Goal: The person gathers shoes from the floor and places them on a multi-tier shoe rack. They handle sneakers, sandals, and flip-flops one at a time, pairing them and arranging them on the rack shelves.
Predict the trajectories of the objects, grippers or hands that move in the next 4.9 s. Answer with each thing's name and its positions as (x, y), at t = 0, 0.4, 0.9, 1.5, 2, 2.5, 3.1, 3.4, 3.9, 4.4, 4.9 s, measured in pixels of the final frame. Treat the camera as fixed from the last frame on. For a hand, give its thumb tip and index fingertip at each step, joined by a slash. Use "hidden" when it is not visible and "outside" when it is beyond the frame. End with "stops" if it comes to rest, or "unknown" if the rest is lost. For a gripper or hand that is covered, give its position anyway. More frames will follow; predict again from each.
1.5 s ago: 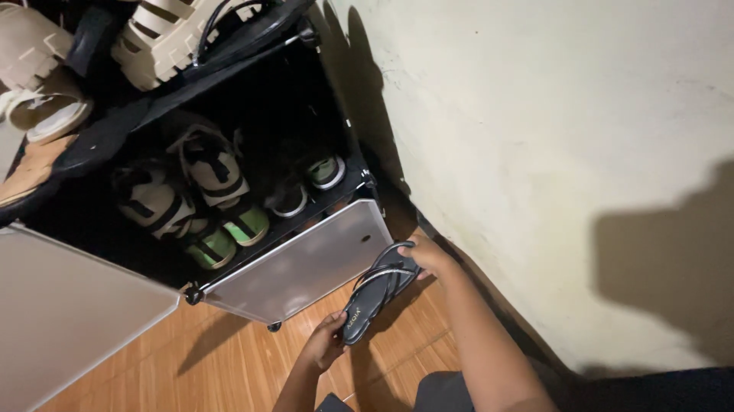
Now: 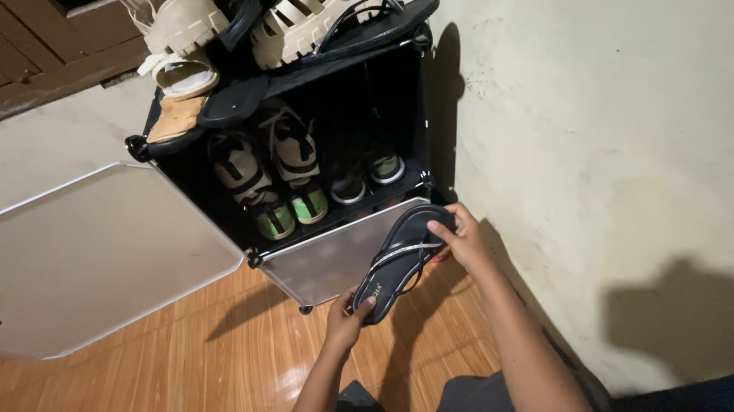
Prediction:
black sandal with rhinestone strap: (401, 261) (399, 253) (395, 256) (401, 241) (390, 244) (387, 247) (410, 249) (408, 254) (420, 252) (424, 240) (418, 236)
left hand: (372, 299)/(368, 286) (353, 287)/(356, 277) (354, 289)/(356, 292) (336, 284)/(337, 274) (321, 284)/(320, 270) (319, 282)/(322, 271) (367, 300)/(357, 294) (393, 312)/(376, 300) (409, 321)/(395, 299) (402, 320)/(386, 279) (389, 312)/(368, 271)
right hand: (431, 223)/(439, 216) (441, 219)/(437, 212) (428, 232)/(436, 218) (447, 213)/(450, 205) (438, 223)/(436, 208) (440, 220)/(432, 213) (449, 212)/(451, 196) (448, 216)/(442, 192) (454, 209)/(453, 189) (466, 206)/(472, 181) (462, 209)/(470, 183)

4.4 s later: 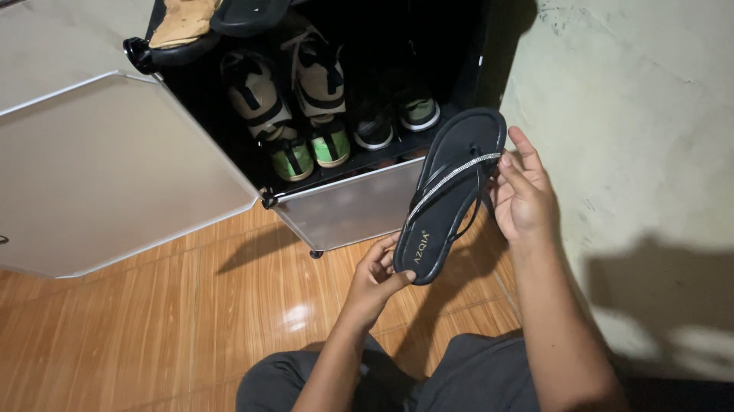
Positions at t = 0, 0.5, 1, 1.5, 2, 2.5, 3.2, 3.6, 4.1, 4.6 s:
black sandal with rhinestone strap: (451, 195) (444, 190) (426, 200) (424, 203) (382, 259) (400, 278) stops
left hand: (418, 275)/(405, 232) (405, 266)/(387, 222) (386, 256)/(412, 257) (373, 253)/(416, 261) (370, 286)/(372, 266) (377, 309)/(377, 283) (373, 322)/(369, 287) (365, 312)/(359, 289) (368, 319)/(359, 290) (370, 320)/(361, 290)
right hand: (502, 162)/(513, 134) (498, 165)/(511, 136) (473, 173)/(492, 135) (474, 179)/(483, 138) (454, 181)/(461, 150) (446, 192)/(449, 168) (454, 120)/(465, 80) outside outside outside

